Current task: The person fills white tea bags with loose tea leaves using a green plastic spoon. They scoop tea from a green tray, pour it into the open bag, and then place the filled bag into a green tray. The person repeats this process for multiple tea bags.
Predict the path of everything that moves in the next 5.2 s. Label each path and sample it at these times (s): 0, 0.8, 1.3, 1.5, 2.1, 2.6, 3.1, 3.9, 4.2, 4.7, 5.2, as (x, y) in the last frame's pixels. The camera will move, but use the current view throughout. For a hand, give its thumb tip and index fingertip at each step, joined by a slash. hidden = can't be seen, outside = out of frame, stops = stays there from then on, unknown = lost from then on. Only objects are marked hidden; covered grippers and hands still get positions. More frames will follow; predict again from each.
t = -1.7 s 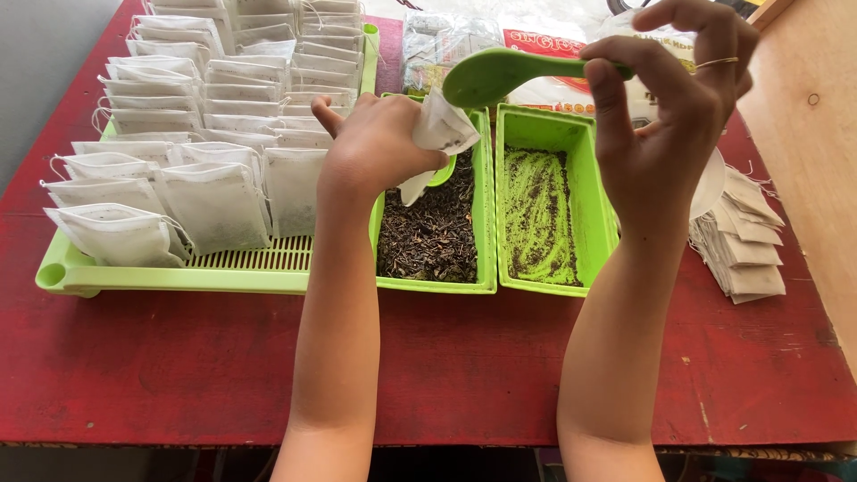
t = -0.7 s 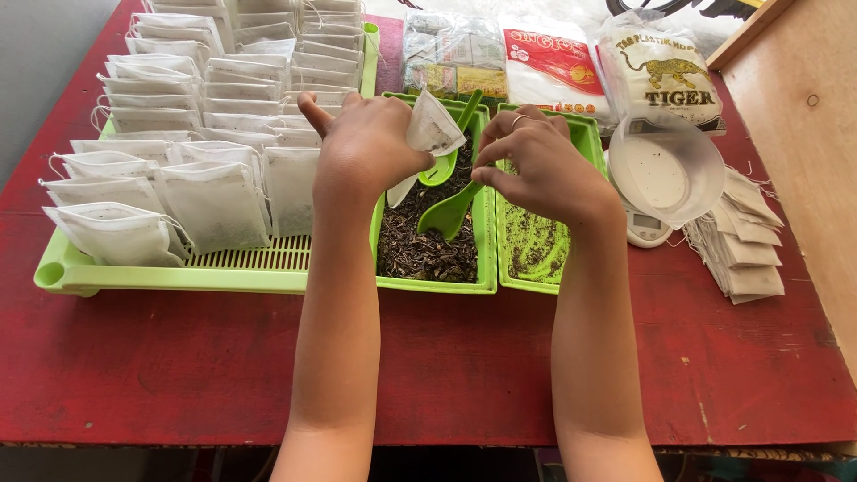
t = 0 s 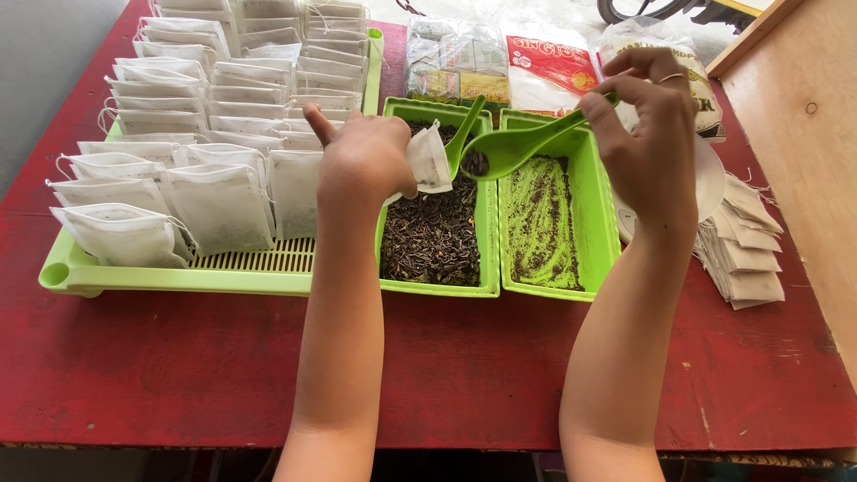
white drawstring tea bag: (424, 163) (441, 125) (426, 119) (430, 123) (426, 154) (441, 176) (437, 139) (433, 122) (458, 104) (499, 87) (512, 59)
green plastic spoon: (530, 139) (552, 57) (462, 192) (464, 204) (511, 183) (527, 125) (538, 71) (461, 219) stops
left hand: (414, 191)/(397, 171) (455, 141)/(424, 146) (440, 131)/(401, 139) (445, 137)/(405, 141) (412, 177)/(394, 160) (438, 200)/(410, 177) (453, 150)/(410, 153) (454, 128)/(413, 141) (480, 111)/(464, 105) (483, 154)/(463, 139) (482, 113)/(466, 118)
right hand: (590, 99)/(587, 107) (627, 50)/(615, 60) (464, 175)/(467, 169) (468, 182)/(471, 182) (540, 141)/(541, 145) (583, 87)/(580, 100) (617, 56)/(602, 63) (493, 204)/(508, 206) (485, 139)/(487, 126) (537, 81)/(539, 87) (504, 123)/(499, 105)

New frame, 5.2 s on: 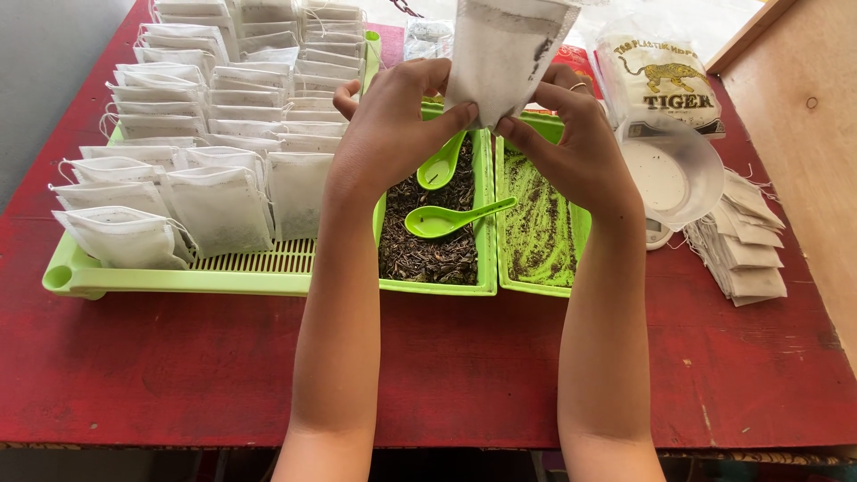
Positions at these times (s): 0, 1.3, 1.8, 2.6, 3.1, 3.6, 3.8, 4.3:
white drawstring tea bag: (503, 56) (528, 54) (502, 68) (514, 61) (527, 60) (526, 57) (521, 58) (524, 87)
left hand: (476, 110)/(460, 116) (467, 120)/(476, 127) (497, 144)/(460, 131) (489, 119)/(479, 136) (512, 130)/(484, 125) (509, 123)/(473, 132) (511, 132)/(480, 139) (499, 118)/(489, 119)
right hand: (497, 119)/(492, 103) (524, 111)/(527, 109) (516, 115)/(518, 101) (507, 109)/(515, 125) (506, 115)/(512, 127) (517, 107)/(514, 100) (518, 109)/(521, 108) (529, 106)/(524, 86)

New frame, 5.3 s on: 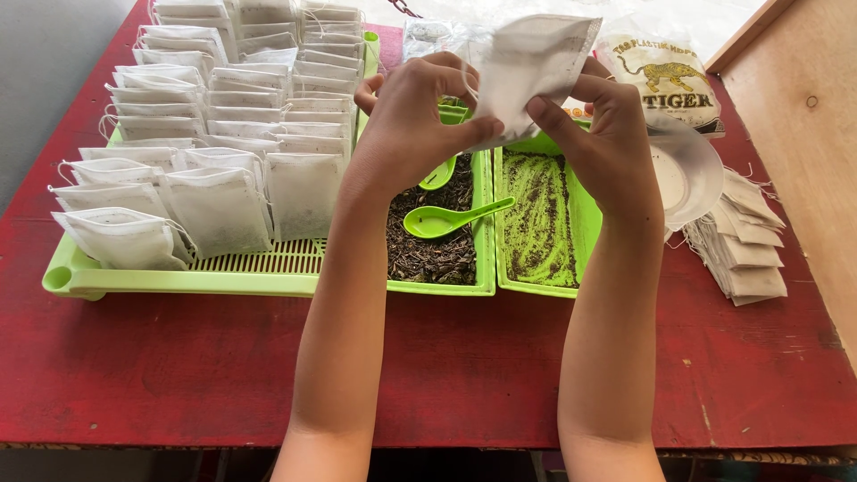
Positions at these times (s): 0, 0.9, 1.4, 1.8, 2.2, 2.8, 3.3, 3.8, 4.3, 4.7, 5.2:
white drawstring tea bag: (530, 78) (512, 132) (514, 136) (528, 134) (525, 121) (493, 128) (497, 136) (495, 136) (489, 137) (464, 119) (467, 106)
left hand: (507, 130)/(481, 118) (516, 118)/(479, 110) (509, 89)/(498, 97) (428, 60)/(428, 68) (519, 114)/(501, 90) (496, 105)/(488, 90) (500, 104)/(495, 105) (540, 134)/(509, 36) (480, 184)/(457, 158) (429, 138)/(434, 143) (445, 138)/(440, 126)
right hand: (524, 101)/(523, 108) (511, 119)/(523, 112) (519, 107)/(529, 100) (538, 103)/(550, 99) (527, 92)/(542, 80) (515, 108)/(519, 97) (516, 113)/(521, 90) (528, 106)/(530, 98) (530, 115)/(535, 105) (496, 170)/(512, 167) (490, 194)/(502, 196)

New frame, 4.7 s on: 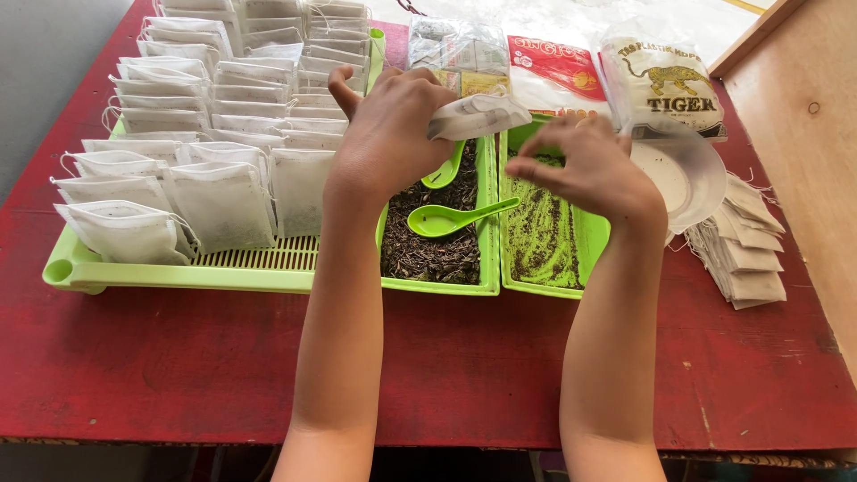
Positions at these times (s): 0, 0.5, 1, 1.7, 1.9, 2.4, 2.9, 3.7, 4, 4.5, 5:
white drawstring tea bag: (473, 119) (476, 106) (471, 100) (457, 78) (465, 80) (464, 105) (424, 142) (447, 140) (428, 109) (431, 73) (471, 76)
green plastic spoon: (461, 217) (460, 212) (434, 192) (420, 182) (426, 193) (476, 181) (531, 153) (535, 73) (548, 115) (448, 204) (452, 219)
left hand: (438, 137)/(443, 143) (453, 138)/(448, 126) (445, 128)/(456, 117) (434, 109)/(436, 101) (456, 117)/(443, 106) (434, 133)/(445, 120) (361, 153)/(385, 159) (455, 170)/(429, 173) (419, 135)/(399, 133) (452, 87)/(411, 105) (460, 119)/(429, 83)
right hand: (504, 170)/(518, 168) (496, 195)/(507, 197) (437, 156)/(441, 155) (422, 176)/(422, 171) (434, 185)/(430, 184) (491, 146)/(489, 146) (577, 102)/(575, 117) (603, 70)/(583, 69) (606, 68)/(596, 91) (466, 170)/(470, 177) (467, 133)/(477, 120)

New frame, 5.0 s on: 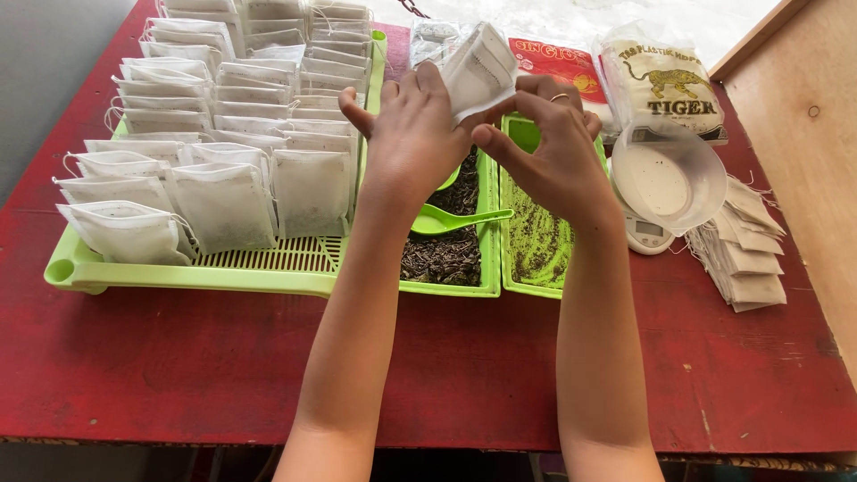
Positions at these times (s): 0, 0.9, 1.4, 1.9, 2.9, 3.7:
white drawstring tea bag: (474, 76) (519, 92) (493, 116) (529, 69) (514, 66) (532, 81)
left hand: (463, 119)/(433, 83) (493, 150)/(487, 134) (487, 133)/(496, 107) (504, 143)/(473, 137) (501, 115)/(492, 97) (499, 89)/(486, 120)
right hand: (471, 133)/(480, 120) (541, 91)/(538, 62) (502, 134)/(496, 113) (506, 127)/(498, 122) (501, 135)/(501, 113) (533, 102)/(525, 87)

